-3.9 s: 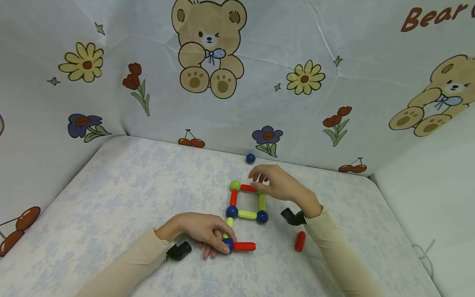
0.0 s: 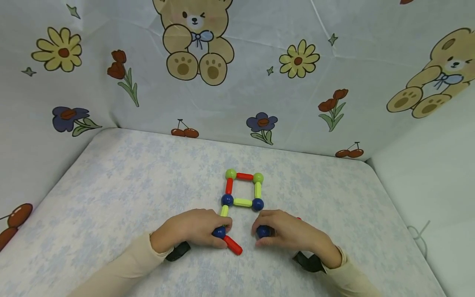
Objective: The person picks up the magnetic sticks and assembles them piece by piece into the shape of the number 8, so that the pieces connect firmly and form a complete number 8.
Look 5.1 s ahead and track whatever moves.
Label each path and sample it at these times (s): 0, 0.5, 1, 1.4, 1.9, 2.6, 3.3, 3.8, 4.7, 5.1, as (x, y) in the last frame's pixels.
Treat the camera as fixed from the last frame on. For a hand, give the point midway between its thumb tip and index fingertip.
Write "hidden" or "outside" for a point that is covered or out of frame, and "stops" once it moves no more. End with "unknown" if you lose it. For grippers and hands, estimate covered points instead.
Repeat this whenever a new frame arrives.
blue magnetic ball: (263, 232) (259, 227) (258, 236) (254, 239) stops
red magnetic stick: (232, 245) (233, 244) (234, 241) (234, 240) (235, 238) stops
right hand: (257, 241) (255, 235) (254, 245) (250, 248) (249, 247) (249, 245) (258, 239) (275, 233) stops

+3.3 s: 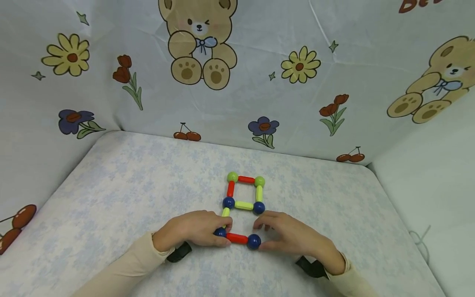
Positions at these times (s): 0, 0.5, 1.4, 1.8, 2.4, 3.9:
red magnetic stick: hidden hidden hidden hidden (303, 231) (284, 220)
right hand: (260, 241) (276, 236) (277, 237) (278, 238) (295, 235) (283, 224)

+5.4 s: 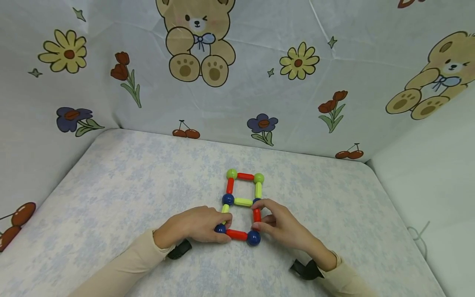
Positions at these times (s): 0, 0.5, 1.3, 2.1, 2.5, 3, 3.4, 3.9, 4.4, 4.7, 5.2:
right hand: (255, 219) (253, 221) (253, 222) (252, 234) stops

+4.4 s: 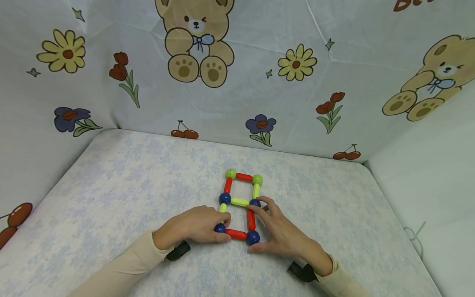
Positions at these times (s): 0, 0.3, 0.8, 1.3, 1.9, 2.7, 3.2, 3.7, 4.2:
right hand: (249, 229) (249, 229) (249, 232) (252, 235) (252, 235) (256, 213) stops

